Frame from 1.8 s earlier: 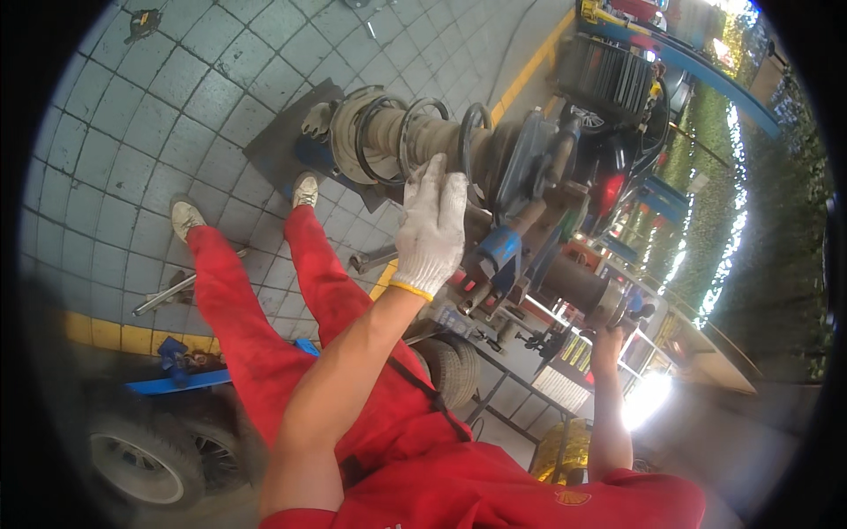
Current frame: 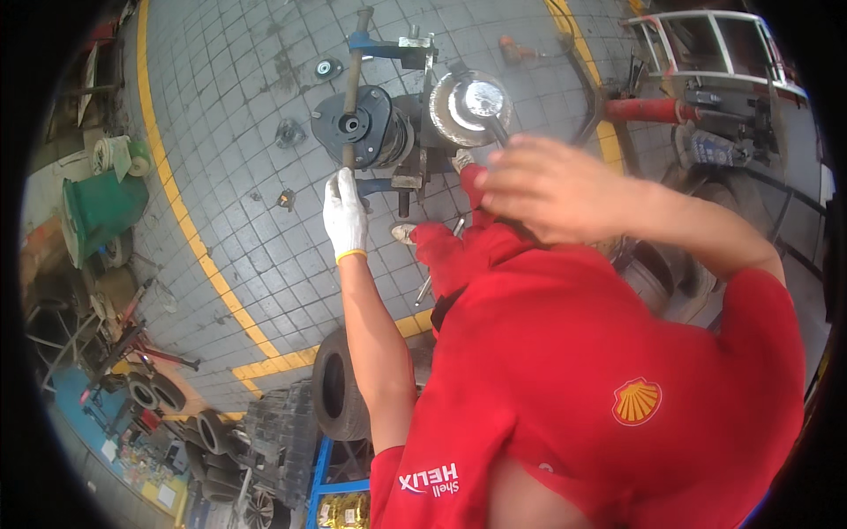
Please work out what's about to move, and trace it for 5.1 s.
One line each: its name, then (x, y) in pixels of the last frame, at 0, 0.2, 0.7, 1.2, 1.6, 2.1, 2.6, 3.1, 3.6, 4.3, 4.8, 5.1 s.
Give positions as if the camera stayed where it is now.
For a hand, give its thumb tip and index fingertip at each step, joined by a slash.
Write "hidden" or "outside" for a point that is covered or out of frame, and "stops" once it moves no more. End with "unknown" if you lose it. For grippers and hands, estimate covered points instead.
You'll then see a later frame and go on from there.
spring compressor metal crank handle: (486, 103) (470, 109) (445, 104) (442, 106) (464, 102) (450, 100) (469, 103) (497, 54) (470, 108) (489, 89) (499, 106) (484, 116)
left hand: (344, 172)/(351, 176) (338, 192)/(345, 193) (329, 209)/(340, 209) (316, 207)/(349, 202) (320, 205)/(352, 206) (322, 204)/(354, 208) (325, 206)/(357, 204) (331, 196)/(366, 197) (335, 193)/(369, 190) (319, 197)/(323, 195) (328, 108)/(314, 119) (329, 106)/(323, 118)
right hand: (526, 219)/(491, 193) (564, 152)/(552, 119) outside/(411, 20) (405, 242)/(414, 215) (542, 173)/(522, 142) (418, 8)/(408, 27) (484, 240)/(473, 215) outside/(515, 13) (500, 221)/(501, 195) (578, 105)/(545, 79) (510, 177)/(493, 73) (451, 158)/(483, 93)

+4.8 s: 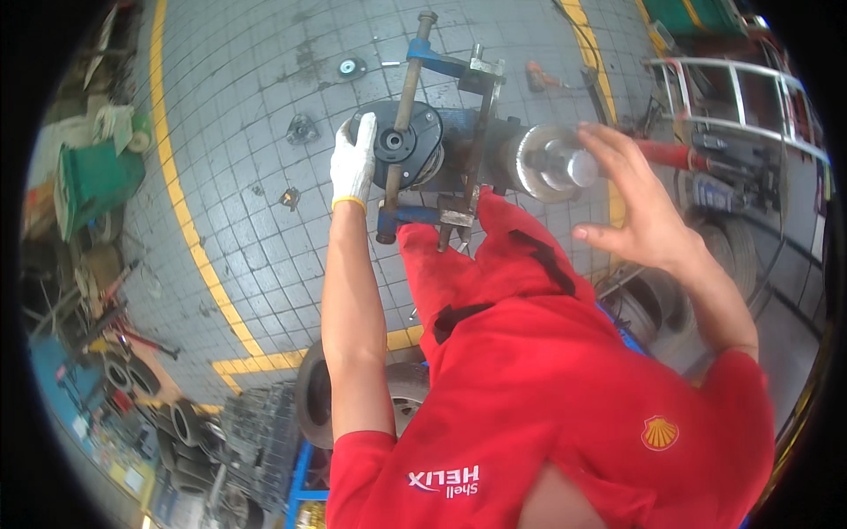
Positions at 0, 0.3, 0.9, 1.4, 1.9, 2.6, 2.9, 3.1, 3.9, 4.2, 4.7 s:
strut assembly with coil spring: (405, 144) (409, 148) (401, 149) (400, 149) (401, 150) (406, 149) (402, 150) (403, 146) (420, 142) (430, 142) (447, 140)
spring compressor metal crank handle: (580, 167) (568, 176) (571, 186) (569, 188) (567, 178) (548, 144) (557, 155) (567, 169) (643, 160) (693, 176) (712, 190)
left hand: (369, 117)/(346, 124) (371, 114)/(356, 124) (366, 118)/(360, 127) (367, 118)/(363, 123) (365, 116)/(358, 125) (359, 102)/(354, 108) (350, 106)/(356, 106) (354, 120)/(370, 119) (413, 161)/(414, 169) (414, 161)/(408, 160) (414, 163)/(408, 160)
right hand: (575, 235)/(583, 134) (530, 211)/(568, 151) (531, 207)/(577, 160) (525, 203)/(571, 161) (519, 195)/(567, 154) (512, 159)/(557, 137) (520, 169)/(562, 144) (525, 173)/(570, 154) (639, 146)/(650, 139) (694, 143)/(699, 152) (697, 178)/(724, 159)

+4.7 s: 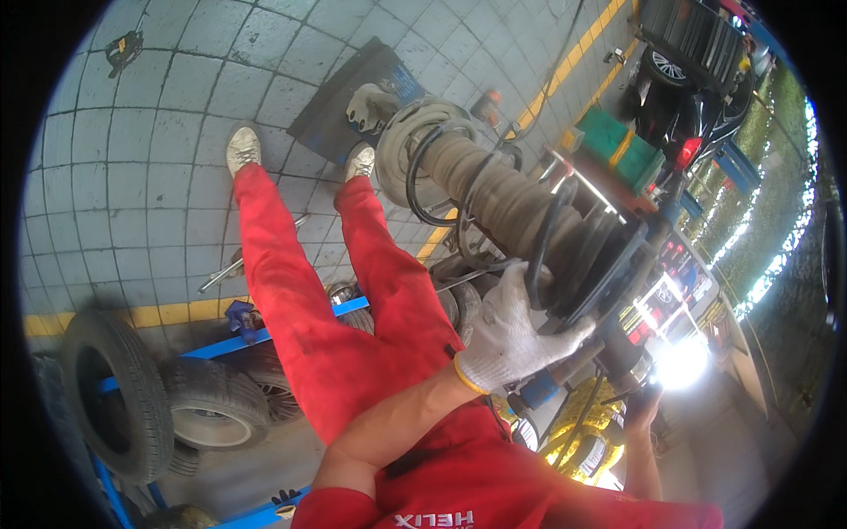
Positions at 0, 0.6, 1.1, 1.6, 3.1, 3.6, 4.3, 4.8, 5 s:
strut assembly with coil spring: (503, 205) (502, 203) (505, 207) (506, 209) (531, 220) (513, 199) (558, 243) (546, 239) (540, 231)
spring compressor metal crank handle: (641, 384) (638, 387) (637, 386) (642, 387) (633, 380) (619, 365) (612, 359) (595, 341) (595, 337)
left hand: (589, 329)/(543, 276) (589, 329)/(552, 288) (588, 337)/(548, 293) (593, 345)/(551, 304) (562, 315)/(524, 265) (513, 266)/(435, 194) (612, 214)/(589, 159) (606, 207)/(584, 153) (601, 197)/(582, 147)
right hand: (646, 385)/(648, 367) (661, 386)/(649, 372) (661, 381)/(649, 369) (664, 374)/(647, 368) (661, 363)/(636, 359) (641, 350)/(627, 340) (643, 348)/(618, 345) (625, 344)/(606, 341) (625, 339)/(608, 334)

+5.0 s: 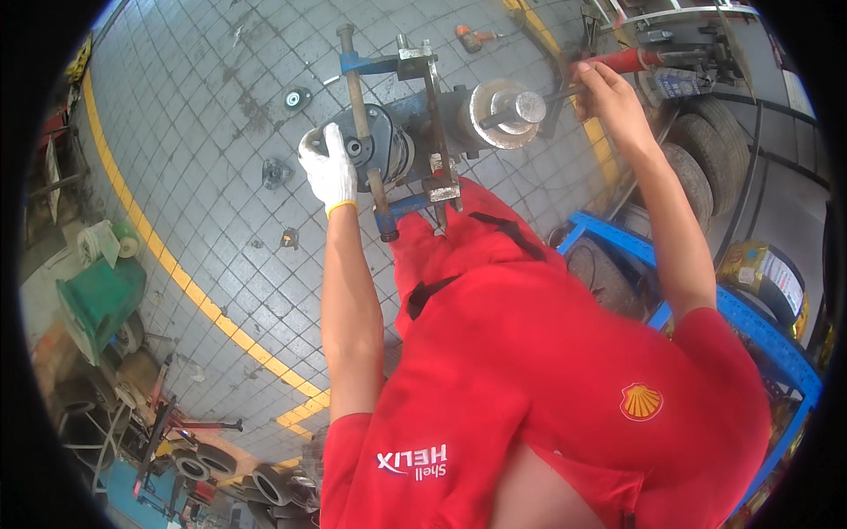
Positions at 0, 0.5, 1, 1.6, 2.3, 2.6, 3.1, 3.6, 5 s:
spring compressor metal crank handle: (531, 107) (518, 111) (510, 118) (528, 115) (535, 110) (529, 107) (538, 120) (543, 116) (542, 113)
left hand: (332, 127)/(317, 132) (357, 132)/(350, 120) (395, 176)/(341, 124) (388, 163)/(356, 129) (387, 161)/(356, 130) (389, 162)/(357, 130) (365, 137)/(355, 128) (381, 143)/(357, 129) (383, 136)/(360, 128)
right hand: (580, 62)/(572, 81) (583, 124)/(589, 151) (564, 166)/(557, 160) (539, 222)/(538, 177) (411, 162)/(429, 127) (514, 29)/(529, 23) (570, 214)/(570, 156) (597, 128)/(588, 92) (540, 234)/(547, 210)

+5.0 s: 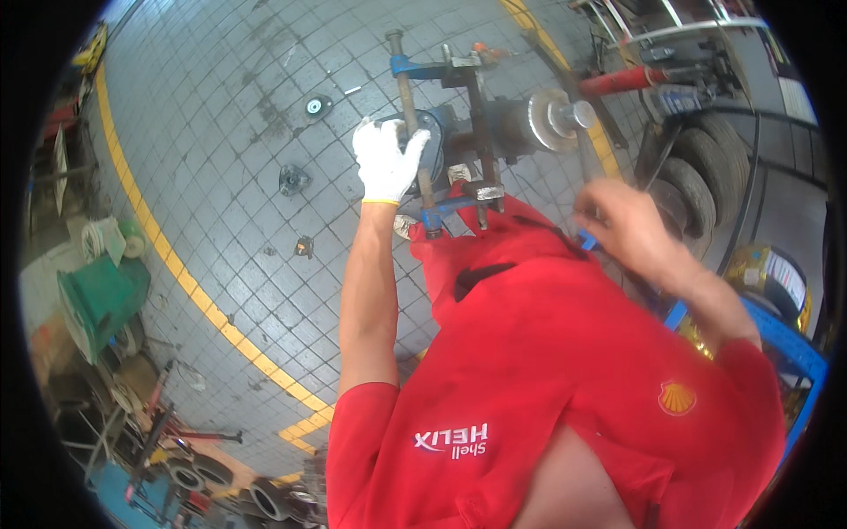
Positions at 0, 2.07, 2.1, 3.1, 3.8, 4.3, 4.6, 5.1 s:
spring compressor metal crank handle: (582, 116) (579, 119) (581, 119) (514, 101) (534, 110) (549, 118) (559, 122) (569, 120)
left hand: (426, 136)/(402, 127) (418, 138)/(394, 128) (418, 139)/(394, 129) (392, 132)/(371, 126) (395, 134)/(372, 124) (414, 142)/(388, 119) (421, 146)/(397, 122) (414, 139)/(402, 120)
right hand: (582, 225)/(588, 204) (487, 198)/(484, 164) (494, 203)/(483, 166) (573, 41)/(549, 44) (425, 132)/(440, 127) (436, 104)/(454, 104) (458, 55)/(474, 66) (464, 46)/(475, 51)

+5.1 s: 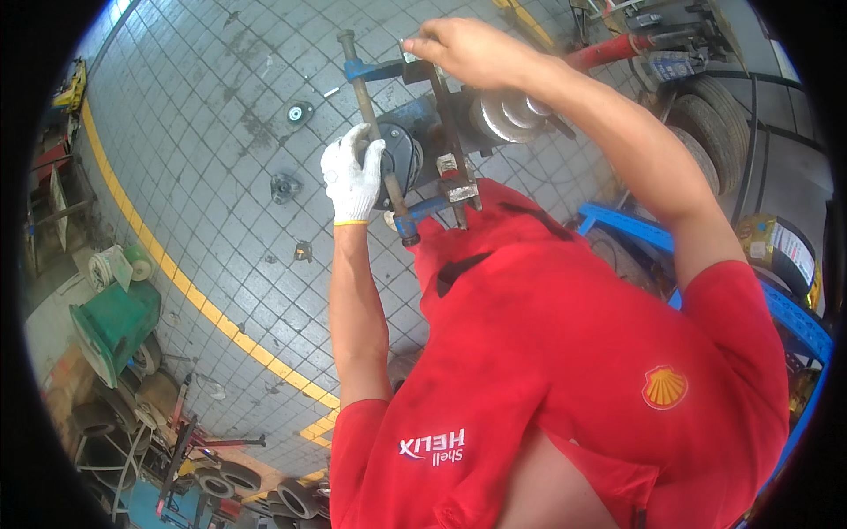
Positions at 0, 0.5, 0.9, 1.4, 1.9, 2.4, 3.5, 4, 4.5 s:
spring compressor metal crank handle: (533, 106) (540, 101) (537, 100) (538, 95) (536, 102) (540, 89) (550, 94) (537, 95) (543, 99)
right hand: (406, 46)/(426, 47) (577, 63)/(562, 70) (521, 201)/(492, 169) (526, 27)/(525, 31) (468, 217)/(488, 191) (495, 11)/(503, 12) (575, 177)/(597, 120) (492, 74)/(499, 54) (540, 69)/(529, 49)

